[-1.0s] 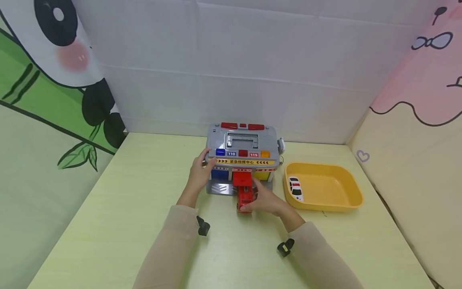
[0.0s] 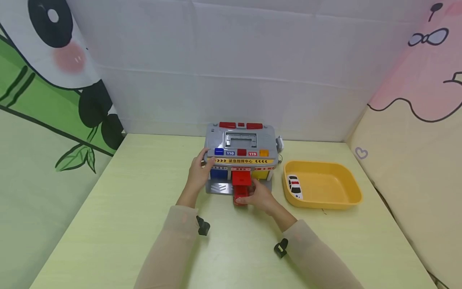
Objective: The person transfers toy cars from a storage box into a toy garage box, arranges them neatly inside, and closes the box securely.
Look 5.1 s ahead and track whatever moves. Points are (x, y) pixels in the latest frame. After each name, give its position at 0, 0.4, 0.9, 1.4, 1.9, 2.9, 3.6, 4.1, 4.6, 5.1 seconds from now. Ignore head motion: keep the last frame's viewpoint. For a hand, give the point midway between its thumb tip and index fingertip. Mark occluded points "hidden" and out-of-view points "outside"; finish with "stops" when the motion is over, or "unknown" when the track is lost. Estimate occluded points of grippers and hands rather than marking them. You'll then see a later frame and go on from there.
right hand: (235, 188) (236, 184) (238, 187) (241, 186) (241, 185) (240, 182) (246, 175) (240, 167) stops

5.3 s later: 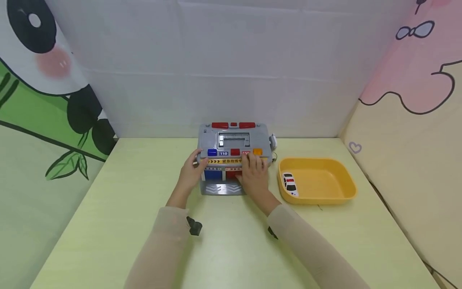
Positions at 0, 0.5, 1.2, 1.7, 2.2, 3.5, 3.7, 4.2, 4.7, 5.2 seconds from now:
white toy police car: (289, 185) (289, 185) (289, 185) (289, 185) (289, 185) (290, 183) (289, 183) (290, 183) (293, 180) (295, 176)
right hand: (233, 164) (237, 169) (263, 169) (278, 168) (287, 171) (282, 180) (281, 180) (282, 180) (286, 175) (290, 170)

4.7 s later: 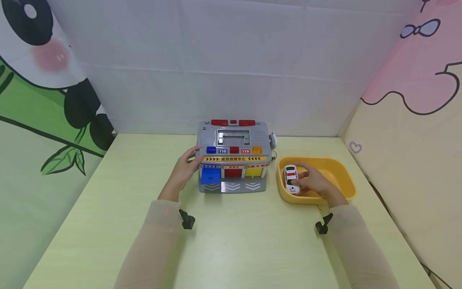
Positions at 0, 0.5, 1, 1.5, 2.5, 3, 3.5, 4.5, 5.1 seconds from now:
white toy police car: (292, 179) (294, 175) (284, 180) (265, 185) (237, 192) (226, 192) (219, 193) (213, 192) (211, 190)
right hand: (286, 174) (289, 169) (279, 173) (260, 178) (232, 184) (223, 185) (216, 185) stops

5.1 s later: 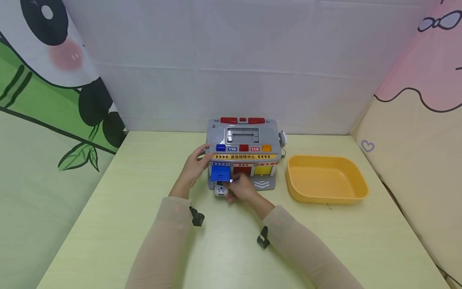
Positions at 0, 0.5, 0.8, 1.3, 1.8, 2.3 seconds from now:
right hand: (222, 181) (223, 182) (221, 183) (221, 178) (225, 175) (224, 171)

